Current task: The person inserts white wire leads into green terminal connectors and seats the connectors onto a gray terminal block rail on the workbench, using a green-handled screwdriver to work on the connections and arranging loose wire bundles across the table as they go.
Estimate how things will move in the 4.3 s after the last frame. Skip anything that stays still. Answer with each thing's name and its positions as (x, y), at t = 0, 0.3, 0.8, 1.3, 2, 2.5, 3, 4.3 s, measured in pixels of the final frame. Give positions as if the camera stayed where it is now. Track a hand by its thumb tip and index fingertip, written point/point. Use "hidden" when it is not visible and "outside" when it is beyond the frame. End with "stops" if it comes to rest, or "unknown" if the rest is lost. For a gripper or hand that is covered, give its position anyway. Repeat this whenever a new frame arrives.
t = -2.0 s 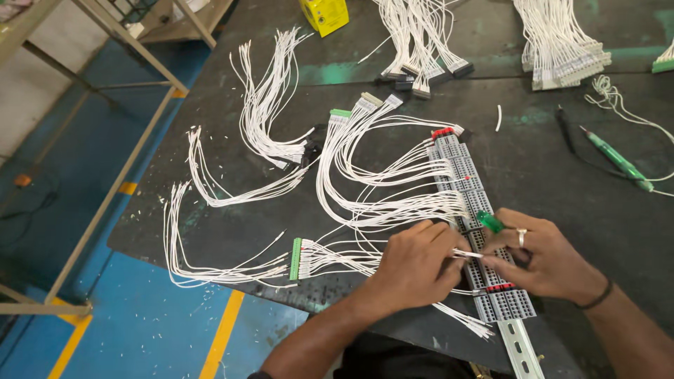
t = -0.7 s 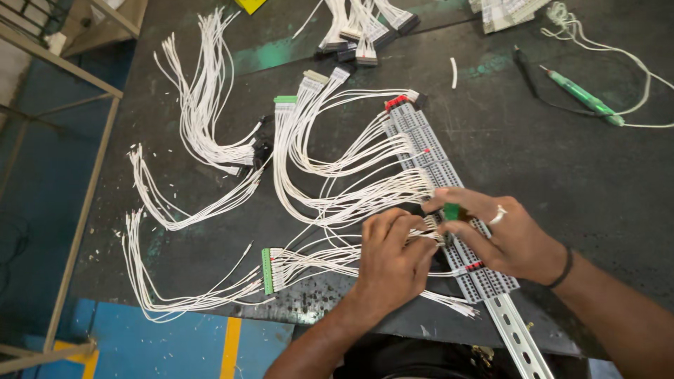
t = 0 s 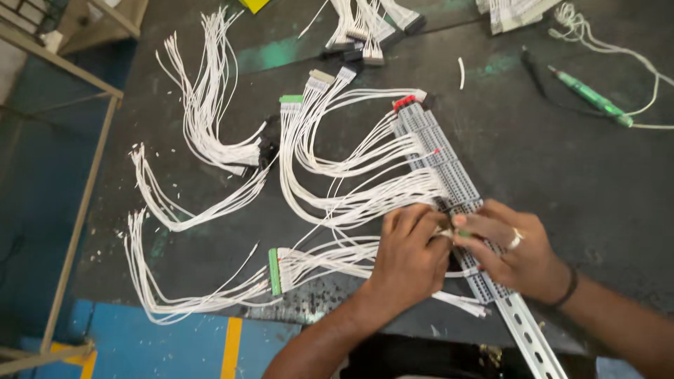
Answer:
green-handled screwdriver: (462, 233) (469, 236) (439, 214) (447, 211) (448, 209) (448, 211) (442, 212) (462, 220)
white wire harness with green connector: (337, 259) (338, 260) (382, 261) (377, 257) (377, 259) (382, 258) (368, 252) (335, 263)
left hand: (446, 250)/(448, 236) (443, 251)/(449, 234) (352, 272)/(355, 250) (301, 254)/(310, 252) (305, 257)/(305, 256) (317, 264)/(314, 262) (291, 252)/(286, 244) (441, 243)/(434, 235)
right hand: (462, 242)/(459, 220) (468, 237)/(470, 218) (442, 251)/(438, 230) (449, 243)/(440, 227) (449, 243)/(445, 226) (447, 246)/(442, 228) (446, 246)/(440, 228) (481, 260)/(468, 246)

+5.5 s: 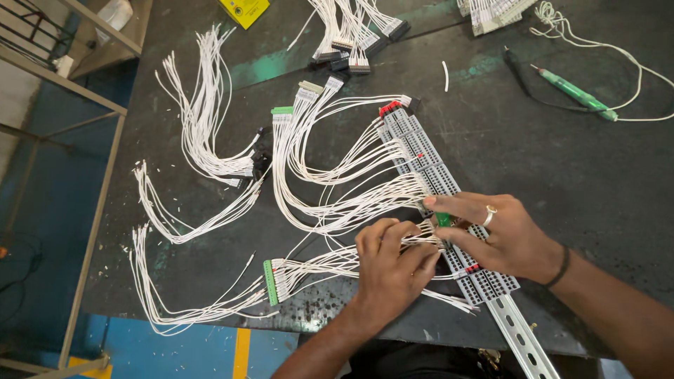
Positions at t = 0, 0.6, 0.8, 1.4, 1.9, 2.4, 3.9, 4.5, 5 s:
green-handled screwdriver: (443, 220) (505, 221) (529, 221) (443, 212) (453, 206) (452, 207) (466, 203) (461, 214) (486, 174)
white wire harness with green connector: (332, 263) (332, 263) (333, 265) (367, 262) (375, 257) (376, 255) (330, 267) (326, 267) (335, 266)
left hand: (433, 255)/(430, 246) (439, 259)/(435, 244) (424, 261)/(419, 242) (292, 261)/(298, 257) (298, 262)/(306, 261) (298, 259)/(301, 256) (436, 265)/(434, 254) (428, 255)/(427, 248) (432, 261)/(432, 258)
right hand: (445, 238)/(431, 204) (449, 252)/(443, 234) (481, 229)/(472, 221) (440, 245)/(433, 231) (449, 235)/(441, 223) (450, 237)/(439, 225) (471, 255)/(458, 240) (464, 252)/(457, 238) (473, 221)/(453, 196)

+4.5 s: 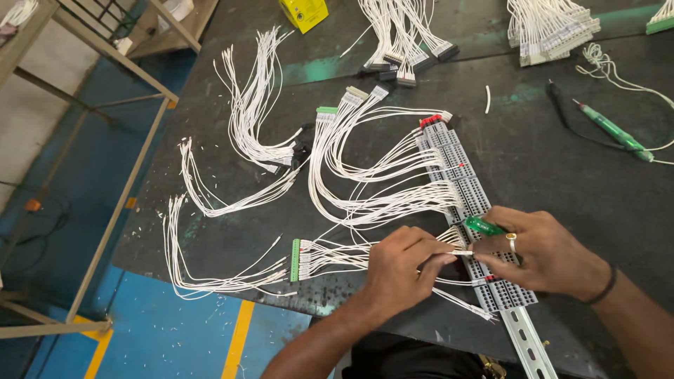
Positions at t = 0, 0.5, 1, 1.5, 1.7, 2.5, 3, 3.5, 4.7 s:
green-handled screwdriver: (485, 227) (516, 191) (478, 232) (484, 254) (509, 189) (467, 224) (467, 222) (464, 223) (464, 226)
white wire harness with green connector: (350, 256) (359, 256) (361, 253) (363, 254) (347, 254) (392, 258) (393, 258) (392, 257) (393, 266)
left hand: (450, 258)/(450, 250) (452, 266)/(453, 263) (457, 267)/(461, 259) (460, 270)/(468, 252) (422, 267)/(425, 239) (318, 250)/(327, 249) (322, 244)/(324, 236) (318, 245)/(322, 240) (328, 260)/(328, 258)
right hand: (483, 263)/(478, 249) (497, 234)/(481, 207) (472, 253)/(471, 221) (480, 252)/(487, 235) (482, 228)/(479, 213) (464, 260)/(460, 241) (469, 259)/(465, 238) (464, 260)/(460, 239) (460, 264)/(457, 241)

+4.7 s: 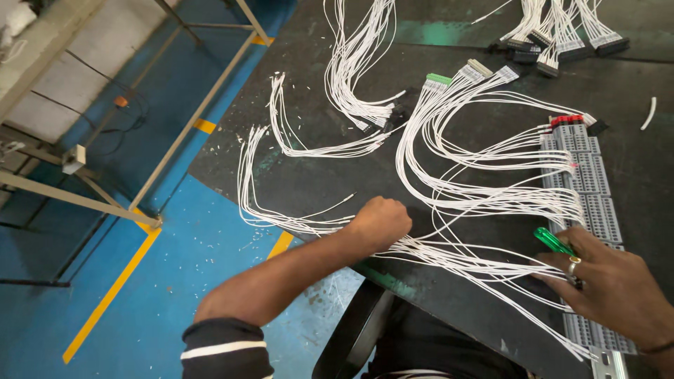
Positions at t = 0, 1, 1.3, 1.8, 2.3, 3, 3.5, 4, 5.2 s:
green-handled screwdriver: (556, 244) (560, 242) (560, 242) (558, 243) (560, 240) (559, 243) (562, 240) (563, 239) (641, 243)
white wire harness with green connector: (458, 259) (462, 251) (462, 255) (456, 248) (462, 242) (461, 243) (465, 241) (463, 240) (432, 237)
left hand: (389, 232)/(389, 230) (385, 227)/(389, 222) (396, 229)/(396, 227) (372, 201)/(374, 201) (381, 154)/(388, 153) (400, 187)/(398, 182) (393, 198)/(392, 195) (390, 199)/(392, 195) (550, 297)/(553, 291)
right hand: (538, 281)/(541, 256) (540, 279)/(548, 258) (538, 280)/(545, 256) (538, 278)/(543, 256) (541, 276)/(547, 255) (540, 280)/(545, 258) (545, 279)/(548, 254) (538, 277)/(539, 249) (606, 287)/(600, 265)

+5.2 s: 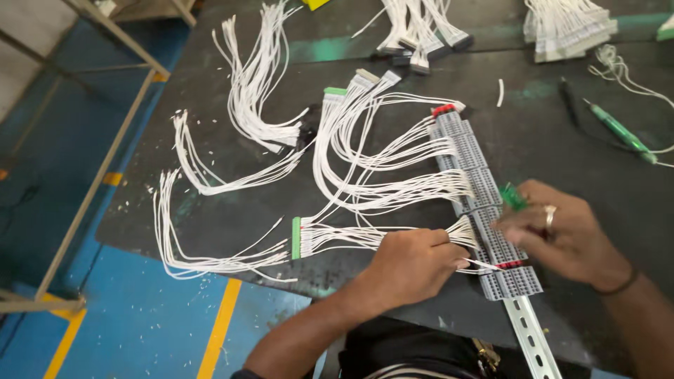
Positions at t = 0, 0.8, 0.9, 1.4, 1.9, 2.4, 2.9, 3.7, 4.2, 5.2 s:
green-handled screwdriver: (514, 199) (526, 204) (554, 194) (495, 234) (511, 249) (469, 216) (477, 210) (475, 209) (469, 211) (535, 214)
white wire harness with green connector: (363, 238) (363, 240) (363, 241) (365, 240) (366, 240) (390, 236) (391, 236) (388, 232) (403, 245) (370, 240)
left hand: (461, 264)/(462, 258) (465, 262)/(457, 258) (464, 265)/(456, 260) (473, 260)/(473, 252) (470, 263)/(475, 251) (299, 196)/(299, 189) (314, 214)/(321, 213) (312, 196)/(315, 190) (397, 226)/(401, 221) (461, 266)/(458, 260)
right hand: (501, 242)/(492, 225) (518, 236)/(506, 220) (538, 220)/(532, 188) (492, 256)/(495, 224) (504, 250)/(511, 239) (462, 262)/(454, 225) (469, 252)/(460, 223) (471, 250)/(462, 221) (462, 253)/(453, 222) (527, 232)/(536, 193)

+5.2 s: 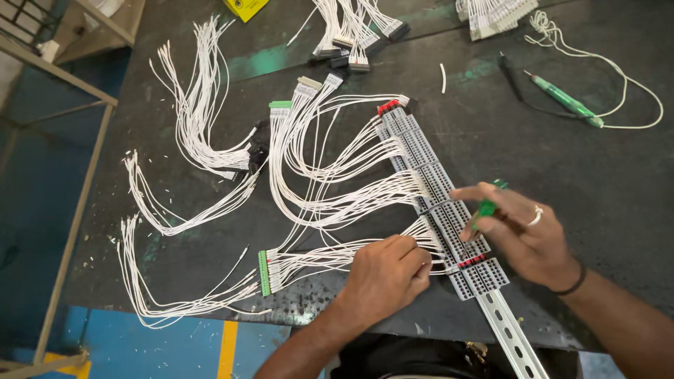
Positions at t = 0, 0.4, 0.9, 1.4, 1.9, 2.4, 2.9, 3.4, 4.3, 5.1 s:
green-handled screwdriver: (488, 206) (467, 224) (460, 237) (463, 245) (511, 185) (437, 206) (440, 200) (438, 201) (438, 199) (452, 214)
white wire harness with green connector: (335, 258) (334, 258) (335, 255) (341, 254) (330, 255) (360, 251) (362, 244) (360, 246) (356, 244) (335, 246)
left hand: (427, 269)/(422, 265) (426, 267)/(422, 263) (438, 267)/(434, 260) (439, 270)/(437, 260) (414, 269)/(414, 257) (276, 243)/(279, 239) (293, 239)/(289, 235) (283, 235)/(287, 229) (266, 220)/(271, 213) (438, 259)/(436, 250)
right hand: (484, 224)/(483, 186) (465, 240)/(468, 197) (457, 251)/(457, 217) (457, 253)/(457, 235) (468, 222)/(468, 209) (440, 252)/(426, 216) (444, 248)/(432, 211) (443, 249)/(432, 212) (444, 246)/(433, 211) (471, 259)/(458, 237)

